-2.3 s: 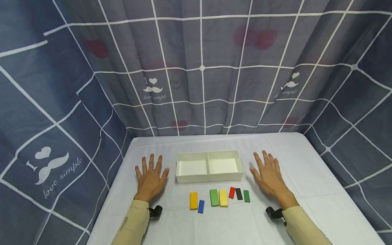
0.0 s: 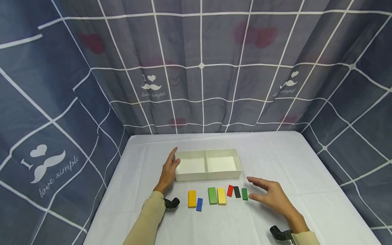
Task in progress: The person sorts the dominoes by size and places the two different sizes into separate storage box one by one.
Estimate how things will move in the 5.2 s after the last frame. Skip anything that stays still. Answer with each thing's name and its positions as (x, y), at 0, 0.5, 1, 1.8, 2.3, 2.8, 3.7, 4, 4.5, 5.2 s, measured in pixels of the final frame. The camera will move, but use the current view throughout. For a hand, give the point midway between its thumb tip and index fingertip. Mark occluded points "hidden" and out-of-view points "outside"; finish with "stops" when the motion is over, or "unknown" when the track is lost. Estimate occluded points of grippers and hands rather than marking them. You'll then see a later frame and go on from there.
small dark green domino: (244, 194) (244, 194) (244, 194) (245, 194) (246, 194) (248, 185) (239, 170) (234, 166) (222, 162) (213, 161)
right hand: (248, 189) (245, 196) (245, 197) (246, 196) (247, 195) (249, 187) (240, 172) (235, 167) (222, 163) (212, 162)

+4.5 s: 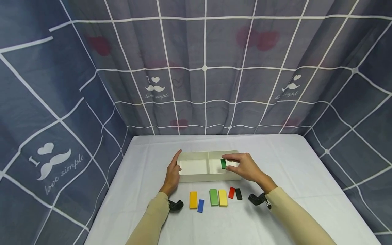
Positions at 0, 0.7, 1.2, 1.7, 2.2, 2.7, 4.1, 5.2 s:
small dark green domino: (224, 163) (215, 163) (212, 165) stops
right hand: (224, 165) (214, 163) (211, 165) (210, 165) (209, 166) (209, 166) (218, 163) (235, 170)

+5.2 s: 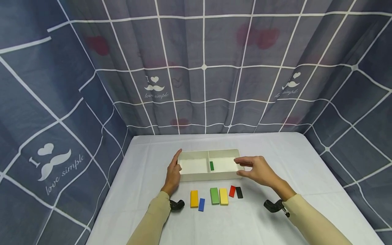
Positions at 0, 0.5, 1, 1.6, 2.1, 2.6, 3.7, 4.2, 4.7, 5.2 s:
small black domino: (239, 193) (239, 193) (239, 193) (239, 193) (239, 193) (239, 193) (238, 170) (231, 164) (225, 161) (221, 161)
right hand: (235, 169) (241, 178) (241, 188) (240, 193) (239, 194) (240, 194) (240, 170) (231, 164) (225, 162) (221, 161)

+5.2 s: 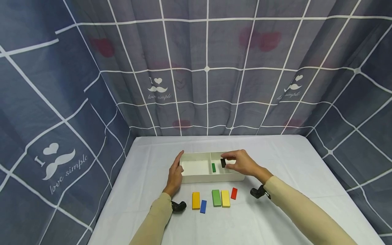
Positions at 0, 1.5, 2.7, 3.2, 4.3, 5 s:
right hand: (223, 163) (218, 167) (215, 167) (217, 165) (234, 167) (243, 175)

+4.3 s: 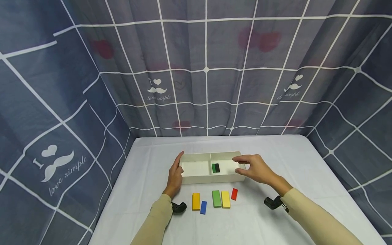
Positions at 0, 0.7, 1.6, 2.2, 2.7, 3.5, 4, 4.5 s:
right hand: (234, 167) (243, 176) (242, 189) (239, 196) (237, 197) stops

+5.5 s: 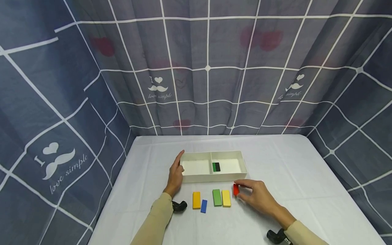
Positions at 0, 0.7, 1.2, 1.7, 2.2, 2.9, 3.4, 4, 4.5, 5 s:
small red domino: (236, 190) (236, 181) (233, 173) (228, 166) (225, 164) (224, 165) stops
right hand: (236, 191) (237, 183) (234, 175) (227, 168) (224, 165) (221, 165) stops

